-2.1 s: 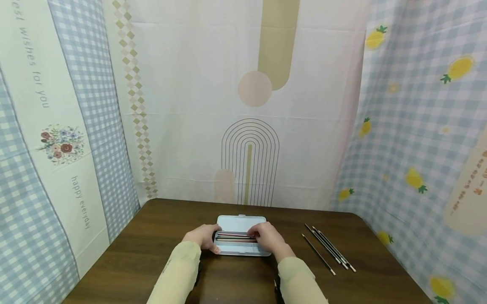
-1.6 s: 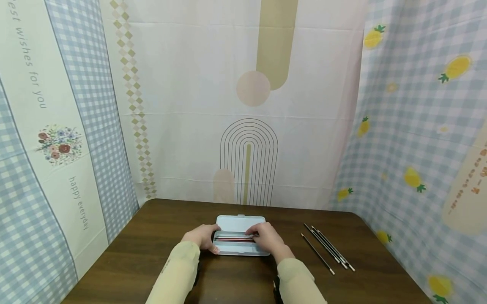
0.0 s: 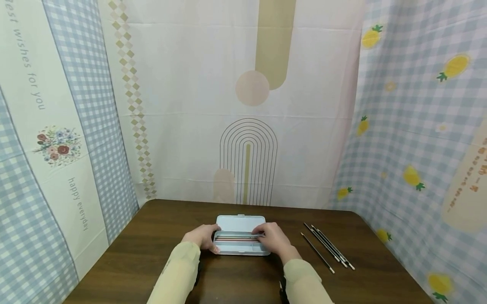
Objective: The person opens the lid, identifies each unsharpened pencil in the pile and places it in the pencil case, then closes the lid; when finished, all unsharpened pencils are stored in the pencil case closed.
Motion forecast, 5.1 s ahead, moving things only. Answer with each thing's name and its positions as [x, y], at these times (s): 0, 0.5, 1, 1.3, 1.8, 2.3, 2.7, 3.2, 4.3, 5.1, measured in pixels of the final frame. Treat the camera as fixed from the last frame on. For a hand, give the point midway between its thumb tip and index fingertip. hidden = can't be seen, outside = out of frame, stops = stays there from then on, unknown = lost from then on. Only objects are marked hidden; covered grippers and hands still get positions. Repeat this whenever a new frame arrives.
dark green pencil: [321, 243] [321, 243] [321, 243] [321, 243] [321, 243] [322, 244] [322, 245] [321, 242] [312, 240] [291, 236]
right hand: [258, 236] [270, 233] [295, 234] [310, 238] [321, 242] [322, 244] [320, 246] [320, 244] [317, 242] [298, 238]

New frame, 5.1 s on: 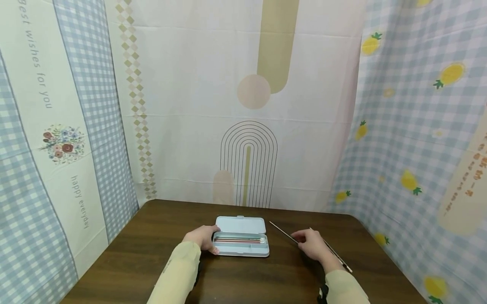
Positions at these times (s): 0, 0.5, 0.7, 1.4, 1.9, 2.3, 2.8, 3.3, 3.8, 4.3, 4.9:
dark green pencil: [290, 237] [269, 235] [263, 237] [248, 235] [239, 235] [239, 238] [240, 239] hidden hidden hidden hidden
left hand: [221, 241] [222, 240] [222, 241] [222, 241] [222, 242] [221, 242] [221, 241] [222, 235] [217, 220] stops
right hand: [296, 240] [277, 238] [272, 238] [259, 236] [250, 235] [252, 232] [262, 232] [268, 234] [268, 239] stops

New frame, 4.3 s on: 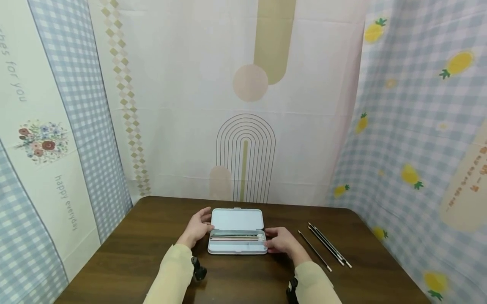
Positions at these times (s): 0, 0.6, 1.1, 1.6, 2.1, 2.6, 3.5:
left hand: [213, 217] [212, 217] [222, 212] [236, 231] [236, 243] [239, 249] unknown
right hand: [266, 238] [265, 238] [265, 237] [266, 237] [261, 233] [252, 240] unknown

